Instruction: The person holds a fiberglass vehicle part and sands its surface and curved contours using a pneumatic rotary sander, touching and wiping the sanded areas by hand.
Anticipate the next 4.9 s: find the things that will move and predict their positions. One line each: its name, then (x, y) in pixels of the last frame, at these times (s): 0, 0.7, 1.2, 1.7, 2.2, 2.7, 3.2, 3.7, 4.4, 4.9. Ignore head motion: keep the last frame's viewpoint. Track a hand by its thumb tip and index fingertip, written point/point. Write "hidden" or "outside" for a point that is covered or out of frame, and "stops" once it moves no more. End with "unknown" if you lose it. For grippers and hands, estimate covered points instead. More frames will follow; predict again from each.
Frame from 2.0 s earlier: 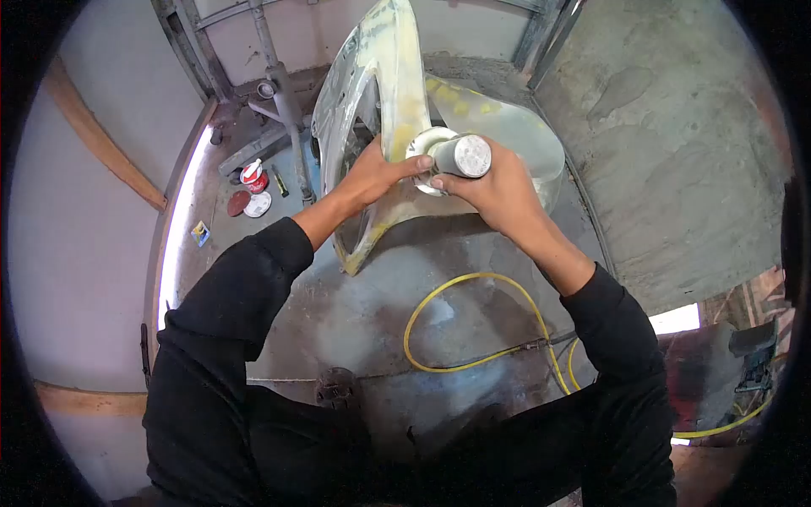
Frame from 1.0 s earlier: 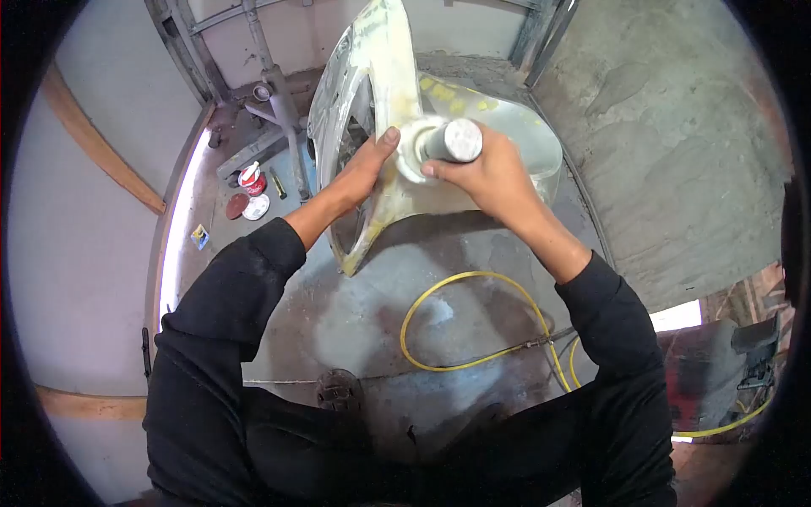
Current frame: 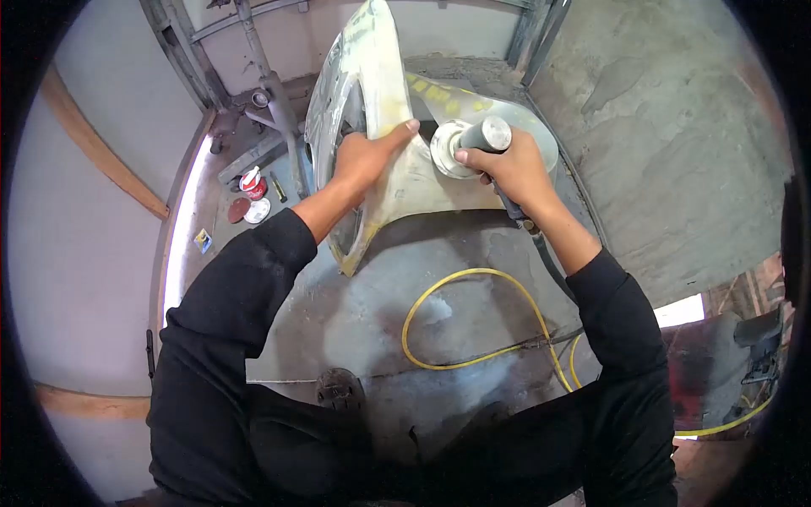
pneumatic rotary sander: (471, 142) (469, 135) (471, 136) (425, 147) (420, 147) (434, 151) (429, 151) (429, 150) (426, 143) (420, 140)
left hand: (412, 126)/(390, 149) (413, 119)/(376, 148) (403, 158)/(398, 152) (405, 164)/(390, 138) (402, 161)/(393, 141) (406, 155)/(399, 140) (406, 157)/(400, 140) (406, 156)/(401, 140) (403, 151)/(399, 139) (411, 153)/(403, 135)
right hand: (457, 154)/(472, 152) (452, 143)/(470, 142) (450, 143)/(468, 144) (400, 168)/(435, 136) (394, 167)/(429, 137) (409, 167)/(439, 149) (410, 168)/(438, 150) (412, 169)/(442, 152) (409, 162)/(437, 138) (410, 157)/(435, 137)

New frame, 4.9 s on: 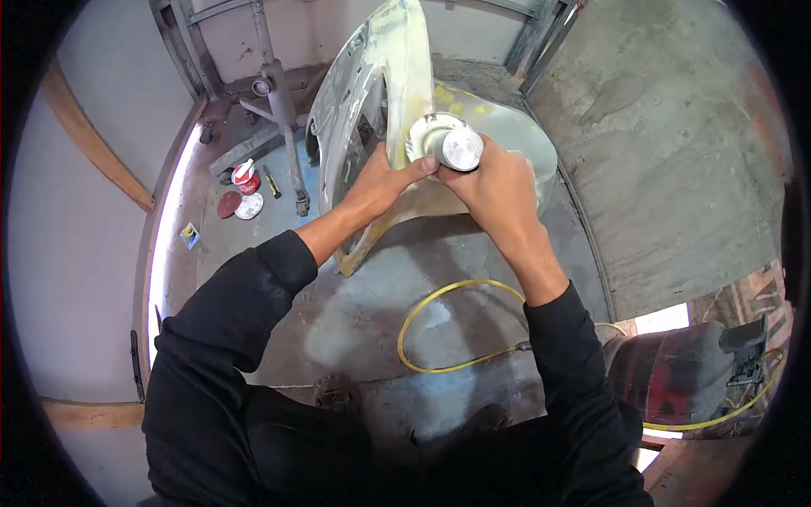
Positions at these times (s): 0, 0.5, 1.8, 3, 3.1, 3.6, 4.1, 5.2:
pneumatic rotary sander: (447, 146) (445, 145) (486, 141) (444, 156) (448, 151) (465, 148) (458, 148) (452, 148)
left hand: (439, 160)/(422, 138) (438, 155)/(430, 137) (419, 137)/(401, 146) (432, 156)/(422, 132) (434, 158)/(424, 132) (427, 154)/(416, 132) (426, 154)/(414, 130) (417, 144)/(412, 131)
right hand: (437, 163)/(460, 144) (434, 166)/(462, 145) (473, 155)/(492, 140) (433, 174)/(459, 158) (435, 169)/(461, 154) (448, 165)/(468, 152) (441, 165)/(462, 150) (436, 167)/(455, 149)

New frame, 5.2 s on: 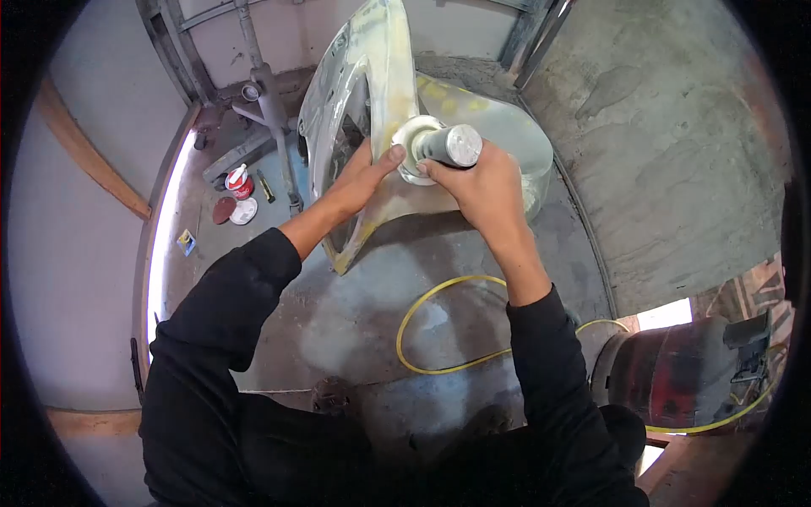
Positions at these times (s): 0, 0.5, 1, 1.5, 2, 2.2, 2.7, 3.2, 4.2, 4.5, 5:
pneumatic rotary sander: (440, 147) (441, 138) (443, 160) (448, 161) (445, 160) (434, 146) (445, 152) (433, 142) (444, 152) (450, 167) (439, 136)
left hand: (403, 145)/(400, 131) (404, 146)/(402, 132) (403, 144)/(403, 136) (394, 138)/(399, 136) (393, 136)/(399, 139) (389, 132)/(401, 138) stops
right hand: (423, 167)/(443, 148) (425, 156)/(446, 136) (425, 178)/(447, 158) (430, 178)/(450, 156) (429, 179)/(448, 159) (419, 166)/(442, 146) (428, 170)/(447, 152) (418, 162)/(439, 144) (425, 170)/(446, 152) (431, 184)/(451, 167) (421, 154)/(443, 140)

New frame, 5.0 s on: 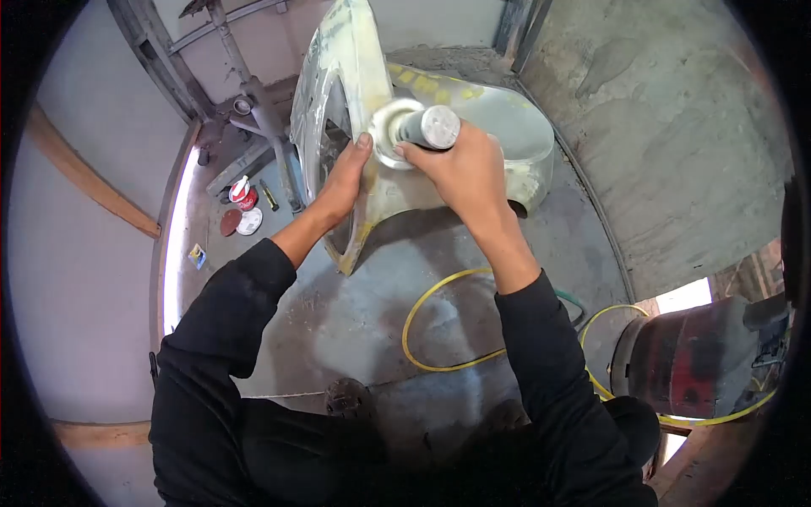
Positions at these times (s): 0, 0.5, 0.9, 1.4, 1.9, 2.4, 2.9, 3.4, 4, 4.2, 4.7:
pneumatic rotary sander: (418, 129) (433, 161) (423, 130) (435, 152) (467, 165) (461, 161) (436, 141) (437, 146) (417, 124) (425, 137) (417, 123)
left hand: (364, 130)/(382, 134) (361, 128)/(382, 131) (364, 129)/(380, 129) (360, 127)/(380, 130) (401, 133)/(355, 133) (399, 121)/(344, 121) (366, 118)/(347, 122) (358, 116)/(345, 121) stops
right hand: (400, 150)/(424, 132) (417, 180)/(436, 159) (403, 149)/(427, 132) (416, 170)/(437, 152) (451, 177)/(469, 163) (444, 177)/(461, 165) (417, 158)/(434, 150) (418, 163)/(438, 151) (402, 144)/(425, 132) (413, 158)/(434, 145) (403, 142)/(426, 132)

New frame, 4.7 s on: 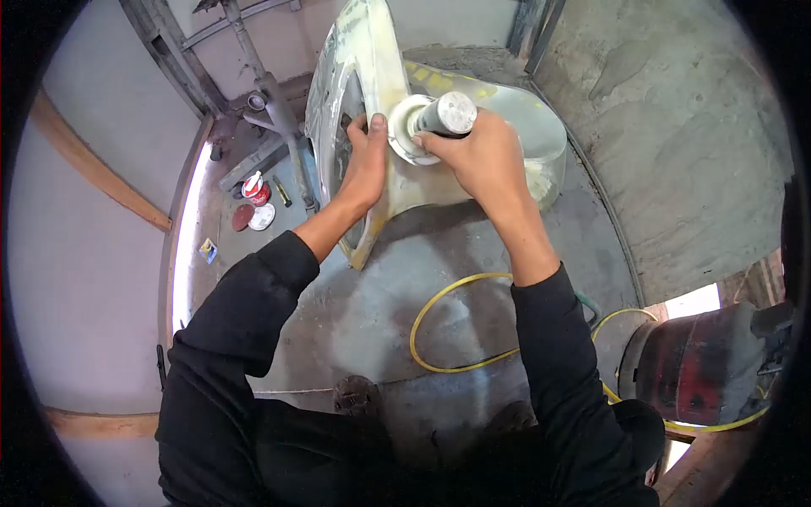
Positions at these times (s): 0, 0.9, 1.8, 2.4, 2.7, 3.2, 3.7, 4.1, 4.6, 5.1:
pneumatic rotary sander: (435, 120) (434, 125) (427, 115) (443, 139) (435, 117) (446, 136) (441, 120) (447, 143) (435, 123) (438, 126)
right hand: (421, 139)/(443, 130) (419, 144)/(442, 132) (411, 135)/(432, 125) (428, 158)/(450, 148) (418, 136)/(440, 127) (432, 158)/(453, 145) (424, 141)/(445, 129) (432, 164)/(453, 151) (418, 143)/(440, 131) (421, 146)/(445, 134)

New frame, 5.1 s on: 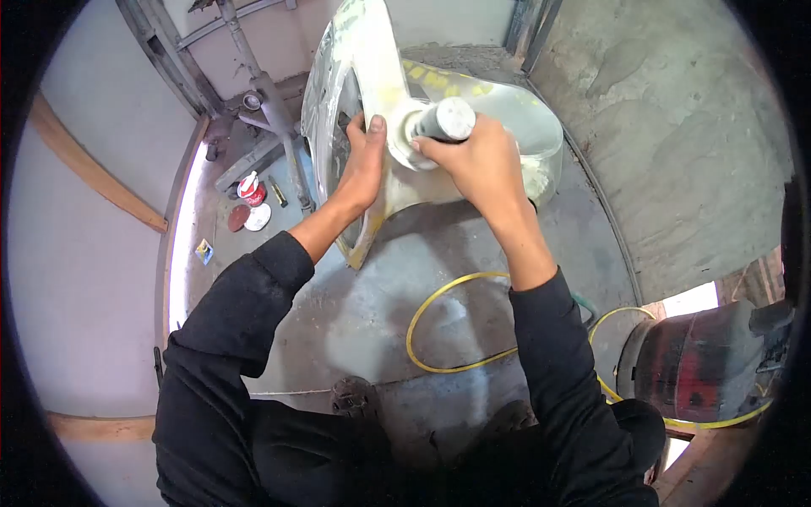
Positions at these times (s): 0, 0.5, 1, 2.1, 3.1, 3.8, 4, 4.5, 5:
pneumatic rotary sander: (435, 125) (438, 124) (430, 120) (432, 130) (440, 137) (487, 156) (498, 156) stops
left hand: (373, 114)/(363, 112) (377, 113)/(359, 113) (376, 116)/(360, 114) (378, 115)/(360, 112) (374, 119)/(361, 113) (430, 184)/(427, 121) (446, 222)/(442, 154) (401, 115)/(398, 44) (413, 181)/(417, 109)
right hand: (418, 146)/(442, 133) (423, 144)/(445, 130) (419, 142)/(444, 128) (417, 148)/(439, 131) (426, 156)/(450, 144) (471, 169)/(488, 158) (482, 169)/(499, 160) stops

